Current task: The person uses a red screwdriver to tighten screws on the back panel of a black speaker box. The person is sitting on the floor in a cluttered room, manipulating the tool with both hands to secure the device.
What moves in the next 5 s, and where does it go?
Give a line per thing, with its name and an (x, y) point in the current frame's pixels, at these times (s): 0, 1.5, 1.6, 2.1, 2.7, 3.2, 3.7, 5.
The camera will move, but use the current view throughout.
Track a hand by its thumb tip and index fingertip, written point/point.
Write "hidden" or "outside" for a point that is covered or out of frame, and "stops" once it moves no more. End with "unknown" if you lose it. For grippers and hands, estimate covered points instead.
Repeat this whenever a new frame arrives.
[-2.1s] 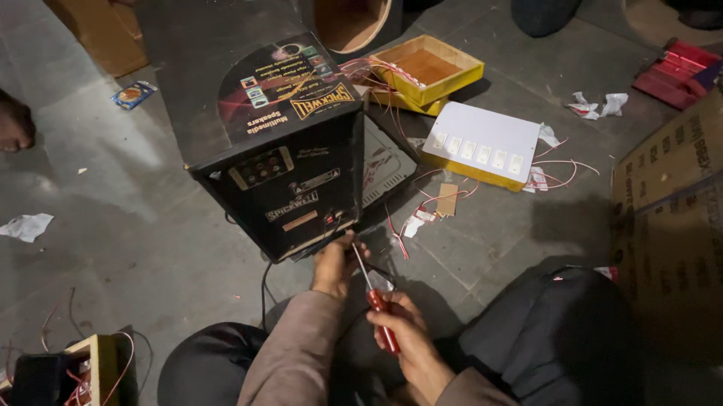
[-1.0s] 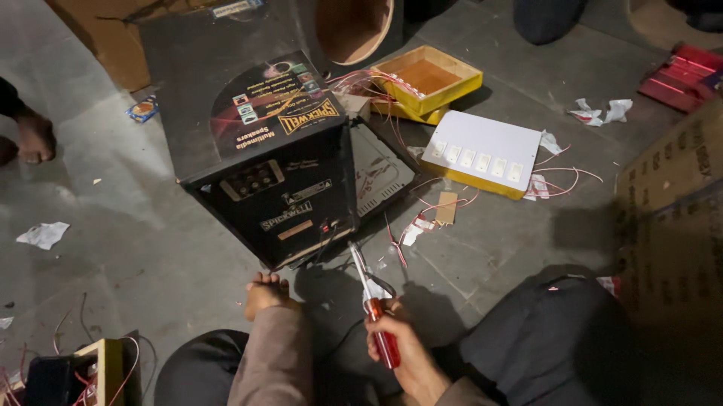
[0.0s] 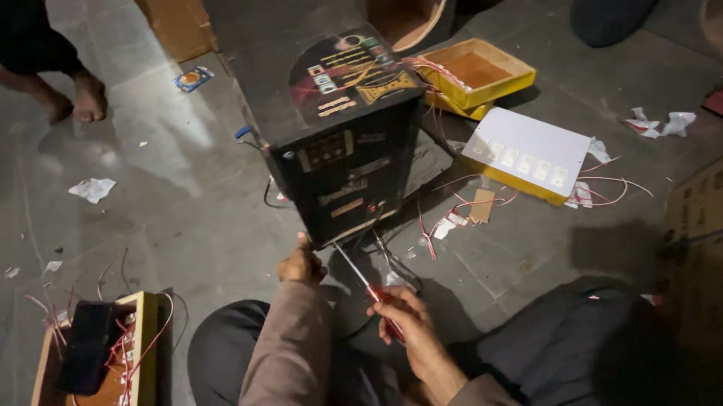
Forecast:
left hand: (302, 231)/(313, 247) (308, 234)/(322, 251) (310, 234)/(324, 252) (304, 237)/(324, 250) (355, 253)/(366, 269) (359, 246)/(370, 260) (359, 249)/(357, 261) (361, 255)/(352, 264)
right hand: (379, 305)/(378, 294) (389, 289)/(376, 292) (380, 293)/(382, 273) (389, 292)/(367, 297) (380, 309)/(374, 276) (403, 291)/(369, 305) (377, 306)/(380, 287) (375, 315)/(379, 292)

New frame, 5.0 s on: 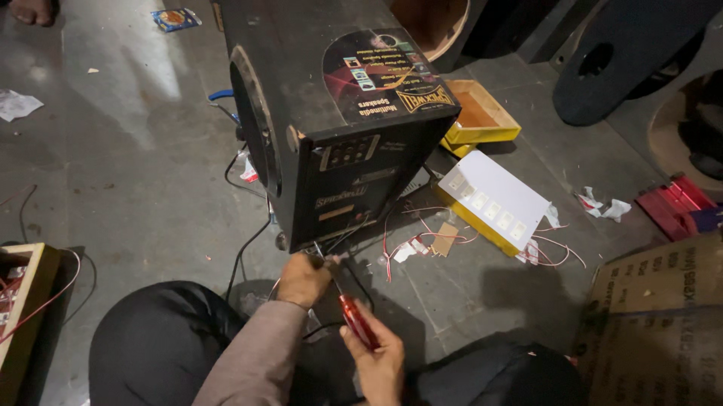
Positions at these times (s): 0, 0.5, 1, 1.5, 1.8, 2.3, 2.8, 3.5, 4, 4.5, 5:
right hand: (348, 328)/(355, 304) (365, 318)/(341, 322) (361, 316)/(331, 327) (356, 317)/(345, 323) (357, 315)/(336, 326) (364, 309)/(331, 330) (339, 327)/(356, 306) (355, 320)/(356, 306) (348, 322)/(356, 304) (352, 322)/(352, 309) (365, 314)/(344, 319)

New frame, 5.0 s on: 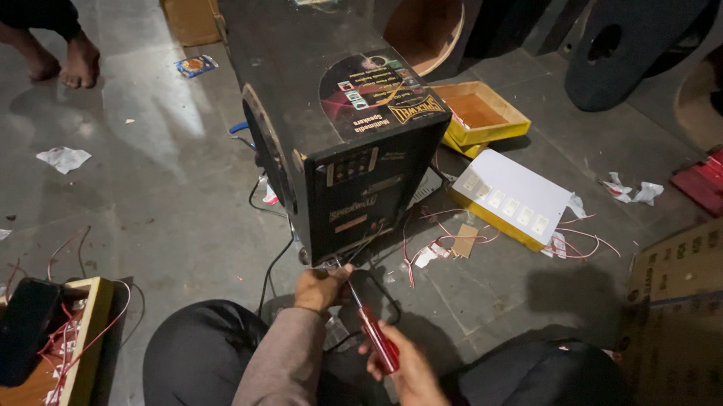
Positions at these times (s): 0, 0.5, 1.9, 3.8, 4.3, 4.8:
left hand: (347, 267)/(346, 277) (343, 265)/(346, 272) (329, 254)/(340, 256) (328, 250)/(339, 251) (336, 251)/(343, 250) (334, 271)/(345, 268)
right hand: (385, 322)/(365, 329) (378, 325)/(362, 332) (369, 330)/(362, 321) unknown

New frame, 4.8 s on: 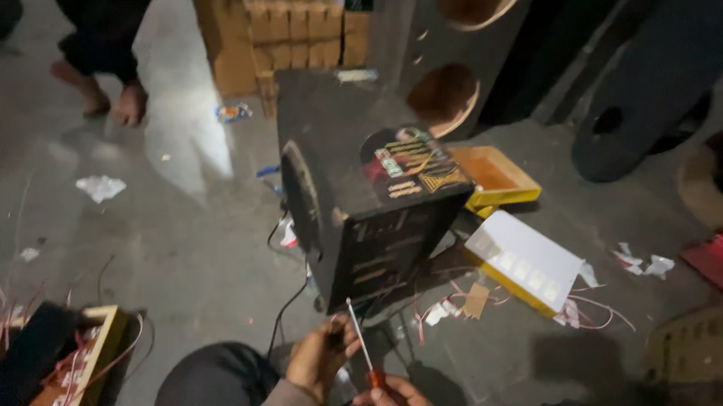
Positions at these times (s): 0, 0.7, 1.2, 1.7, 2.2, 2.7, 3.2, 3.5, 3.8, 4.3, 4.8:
red-handled screwdriver: (374, 374) (351, 383) (347, 377) (344, 375) (349, 375) (348, 371) (349, 377) (342, 381) (346, 372) (351, 372) (343, 381)
left hand: (335, 323)/(346, 320) (318, 327)/(326, 321) (319, 325)/(325, 321) (319, 326)/(326, 323) (324, 326)/(331, 330) (327, 327)/(334, 330) (324, 328)/(334, 326) (320, 328)/(332, 328) (321, 320)/(332, 324) (328, 316)/(335, 324) (322, 322)/(337, 322)
right hand: (375, 393)/(371, 382) (359, 385)/(346, 383) (354, 381)/(342, 390) (360, 379)/(339, 385) (346, 376)/(351, 364) (352, 380)/(354, 366) (353, 399)/(354, 378) (351, 398)/(344, 380) (349, 396)/(351, 373) (372, 391)/(342, 389) outside/(344, 386)

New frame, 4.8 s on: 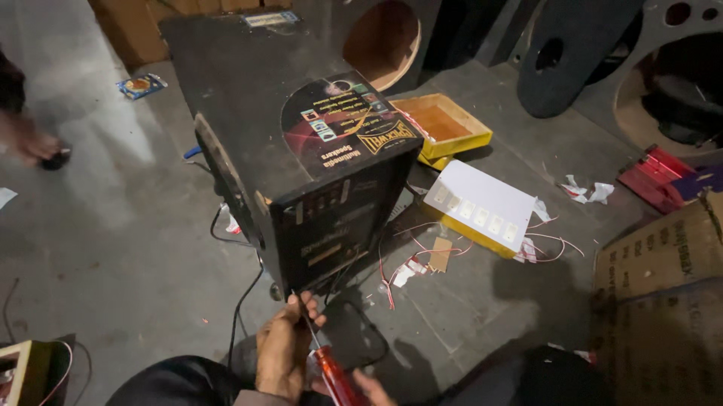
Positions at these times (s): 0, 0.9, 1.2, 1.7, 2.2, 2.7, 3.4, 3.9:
left hand: (293, 298)/(310, 297) (304, 298)/(320, 303) (302, 300)/(322, 303) (317, 302)/(319, 318) (311, 305)/(318, 313) stops
right hand: (330, 382)/(325, 358) (353, 379)/(330, 375) (347, 388)/(330, 380) (334, 373)/(327, 357) (344, 369)/(330, 364) (355, 385)/(333, 390) (355, 384)/(338, 384) (368, 369)/(332, 385)

